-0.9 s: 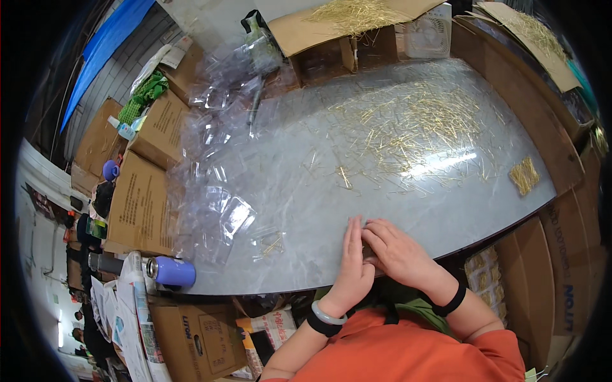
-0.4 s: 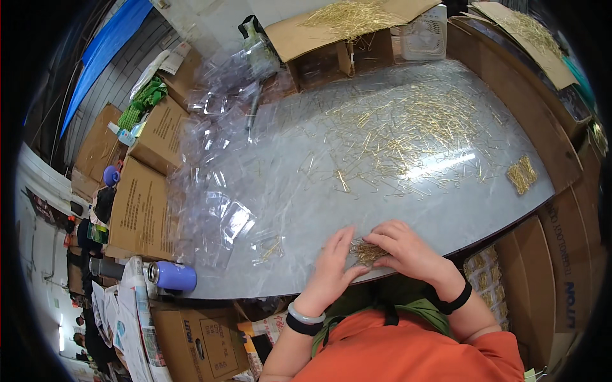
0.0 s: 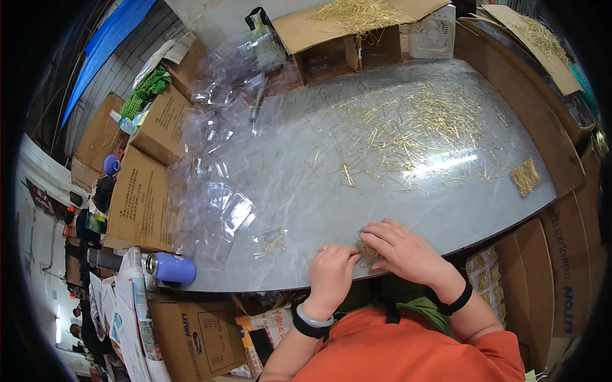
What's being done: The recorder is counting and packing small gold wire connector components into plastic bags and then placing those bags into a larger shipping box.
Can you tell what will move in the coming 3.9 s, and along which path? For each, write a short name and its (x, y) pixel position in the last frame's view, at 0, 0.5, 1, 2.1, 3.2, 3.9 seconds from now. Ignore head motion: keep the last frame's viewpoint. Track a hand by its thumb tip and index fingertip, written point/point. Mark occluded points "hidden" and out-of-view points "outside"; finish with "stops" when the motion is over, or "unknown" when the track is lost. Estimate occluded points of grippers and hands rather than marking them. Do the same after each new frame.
clear plastic pack of gold wire pins: (368, 251) (383, 246) (388, 245) (383, 245) (366, 255) (365, 248)
left hand: (357, 255)/(354, 254) (379, 262)/(375, 224) (381, 256)/(386, 228) (378, 257)/(374, 231) (372, 268)/(357, 224) (363, 265)/(355, 235)
right hand: (376, 267)/(366, 236) (393, 268)/(386, 216) (406, 262)/(414, 245) (407, 247)/(402, 237) (374, 260)/(366, 234) (378, 258)/(372, 236)

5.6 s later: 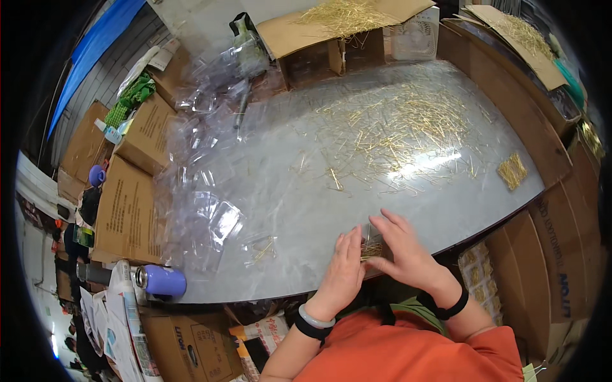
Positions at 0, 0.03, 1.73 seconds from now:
right hand: (372, 259)/(372, 220) (374, 255)/(373, 218) (377, 268)/(375, 247)

